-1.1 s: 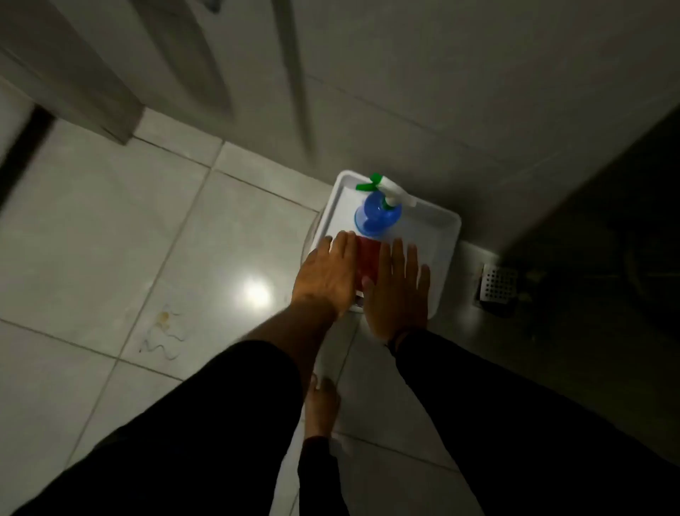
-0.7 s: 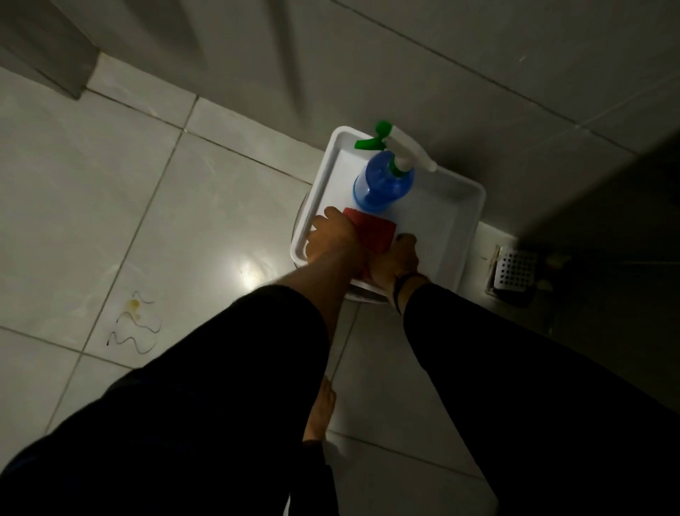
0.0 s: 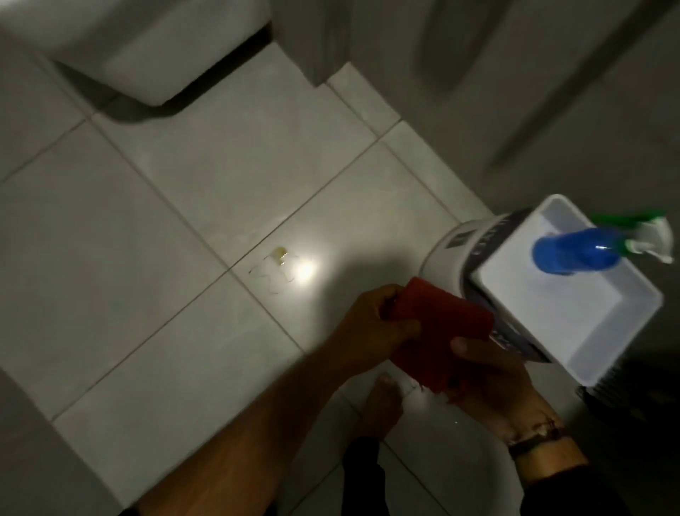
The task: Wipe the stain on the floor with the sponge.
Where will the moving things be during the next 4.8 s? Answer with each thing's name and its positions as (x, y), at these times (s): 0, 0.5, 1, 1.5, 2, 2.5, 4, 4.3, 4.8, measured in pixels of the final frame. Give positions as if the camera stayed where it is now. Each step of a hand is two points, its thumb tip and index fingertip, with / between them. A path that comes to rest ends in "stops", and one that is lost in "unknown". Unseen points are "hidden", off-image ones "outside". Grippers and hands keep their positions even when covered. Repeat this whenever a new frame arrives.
red sponge: (440, 333) (296, 247) (249, 247) (253, 268) (286, 270) (261, 277) (244, 287) (293, 249) (373, 315)
left hand: (410, 325)/(415, 305) (226, 306)/(202, 293) (225, 303)/(206, 286) (225, 305)/(206, 287) (224, 305)/(206, 286) (223, 305)/(205, 287) (223, 305)/(207, 287) (227, 313)/(212, 295) (362, 301)/(367, 290)
right hand: (427, 347)/(408, 306) (291, 249)/(299, 230) (238, 268)/(237, 238) (243, 283)/(243, 256) (281, 281)/(284, 255) (254, 293)/(246, 265) (242, 297)/(233, 278) (286, 247)/(294, 237) (394, 298)/(382, 293)

